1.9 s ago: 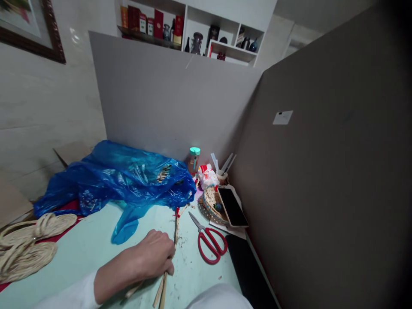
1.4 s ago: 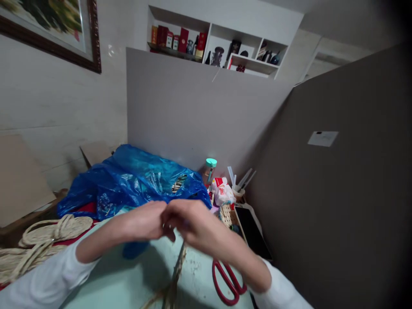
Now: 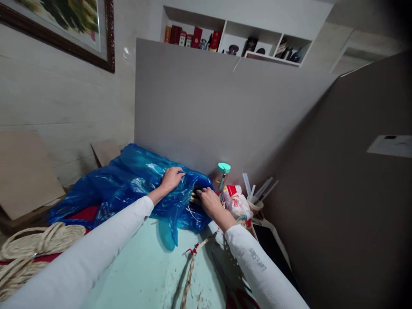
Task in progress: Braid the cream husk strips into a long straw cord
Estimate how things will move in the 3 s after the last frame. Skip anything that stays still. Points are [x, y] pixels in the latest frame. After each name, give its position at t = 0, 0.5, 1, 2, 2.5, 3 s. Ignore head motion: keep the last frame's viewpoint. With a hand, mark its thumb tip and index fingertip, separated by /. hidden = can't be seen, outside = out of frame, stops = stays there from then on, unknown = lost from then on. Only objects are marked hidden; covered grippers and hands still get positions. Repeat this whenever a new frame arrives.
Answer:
blue plastic bag: [135, 189] [150, 190] [152, 194] [155, 194] [160, 189] [156, 189]
left hand: [185, 174]/[184, 177] [216, 180]/[213, 185] [183, 172]/[185, 171] [177, 178]/[186, 176] [180, 164]/[187, 163] [201, 195]/[209, 188]

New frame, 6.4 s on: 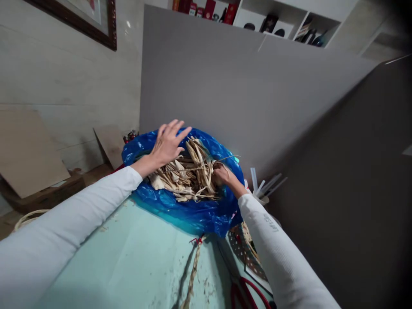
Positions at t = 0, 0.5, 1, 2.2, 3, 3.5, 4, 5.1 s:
blue plastic bag: [180, 202] [183, 203] [167, 179] [165, 167] [167, 173] [168, 175] [169, 171] [164, 173]
pile of dried husks: hidden [183, 178] [196, 196] [185, 196] [199, 203] stops
left hand: [182, 147]/[190, 130] [155, 129]/[160, 127] [174, 203]/[185, 200] [183, 186]/[185, 184] [185, 216]/[182, 212] [188, 198]/[193, 197] [182, 198]/[185, 199] [186, 191]/[187, 190]

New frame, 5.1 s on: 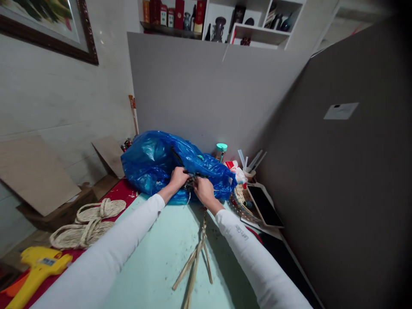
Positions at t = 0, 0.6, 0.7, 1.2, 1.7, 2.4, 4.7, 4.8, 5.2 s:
wide cream husk strip: hidden [201, 183] [200, 183] [219, 184] [225, 221] [229, 218] [240, 234] [235, 229] [230, 208]
left hand: [190, 175]/[191, 175] [195, 186]/[199, 175] [191, 187]/[194, 177] [186, 183]/[191, 178] [202, 189]/[205, 186] [238, 223]/[234, 221] unknown
right hand: [195, 183]/[196, 183] [208, 182]/[207, 181] [208, 180]/[207, 181] [230, 182]/[227, 182] [257, 207]/[258, 206] [239, 218]/[237, 224] [252, 202]/[246, 201] [248, 207]/[241, 203] [236, 220]/[226, 216]

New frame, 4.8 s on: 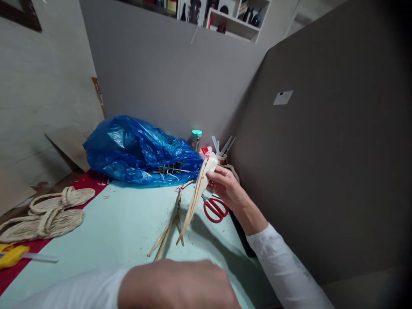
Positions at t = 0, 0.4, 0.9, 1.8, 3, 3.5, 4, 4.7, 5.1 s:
wide cream husk strip: [198, 193] [197, 179] [197, 180] [198, 191] [197, 194] [197, 192] [195, 183] [211, 188] [197, 194]
narrow cream husk strip: hidden hidden hidden hidden hidden hidden hidden [172, 169] [189, 176]
left hand: [224, 308]/outside [196, 172]/[195, 177] [197, 181]/[196, 180] [200, 188]/[196, 192] [197, 193]/[198, 193] [196, 190]/[193, 192] [187, 184]/[188, 182] [184, 168]/[181, 171] [201, 186]/[194, 186]
right hand: [208, 173]/[204, 172] [202, 188]/[193, 185] [201, 187]/[201, 184] [199, 187]/[198, 189] [197, 190]/[194, 189] [196, 191]/[195, 189] [197, 191]/[197, 192] [214, 177]/[213, 185] [200, 186]/[200, 194]

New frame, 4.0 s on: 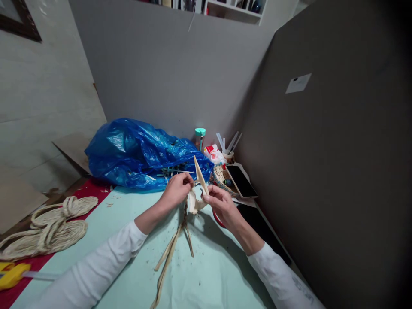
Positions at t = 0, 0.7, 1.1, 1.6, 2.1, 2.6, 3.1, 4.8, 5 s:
wide cream husk strip: [202, 187] [219, 192] [205, 199] [206, 200] [203, 203] [204, 206] [200, 205] [217, 207] [200, 209]
narrow cream husk strip: hidden [175, 172] [194, 179] [196, 180] [194, 180] [198, 181] [198, 177] [168, 175] [168, 175]
left hand: [193, 187]/[193, 186] [189, 171]/[186, 175] [208, 190]/[201, 190] [208, 193]/[206, 192] [206, 193]/[202, 193] [204, 197]/[205, 196] [199, 196]/[201, 195] [165, 180]/[169, 173] [166, 184]/[171, 183]
right hand: [205, 196]/[204, 197] [223, 180]/[222, 188] [208, 190]/[208, 199] [207, 193]/[206, 195] [206, 193]/[205, 197] [206, 196]/[207, 201] [204, 196]/[206, 201] [206, 199]/[206, 200] [191, 215]/[198, 220]

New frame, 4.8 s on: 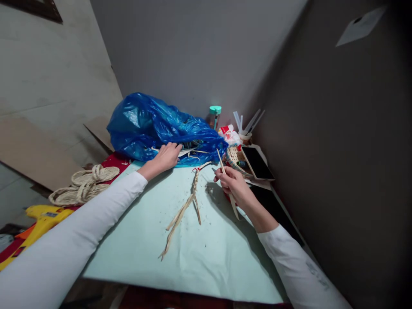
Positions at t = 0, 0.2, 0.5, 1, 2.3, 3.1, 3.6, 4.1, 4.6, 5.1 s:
braided husk cord: [192, 197] [192, 197] [192, 198] [195, 194] [195, 193] [193, 193] [195, 191] [194, 191] [199, 191] [198, 193]
wide cream husk strip: [227, 183] [210, 183] [202, 188] [213, 196] [212, 194] [219, 217] [201, 212] [194, 211] [209, 212] [206, 213]
narrow cream husk strip: [183, 154] [182, 153] [169, 159] stops
left hand: [177, 156]/[181, 150] [178, 159]/[182, 159] [195, 192]/[192, 193] [199, 193]/[198, 191] [197, 194]/[197, 193] [196, 192]/[194, 191] [196, 190]/[195, 189] [196, 190]/[198, 188] [197, 193]/[199, 189] [197, 190]/[199, 192]
right hand: [217, 174]/[217, 176] [201, 188]/[208, 193] [197, 196]/[205, 202] [203, 200]/[204, 201] [204, 200]/[206, 201] [199, 197]/[201, 202] [201, 193]/[205, 206] [194, 198]/[194, 210] [201, 194]/[205, 200] [201, 195]/[206, 202]

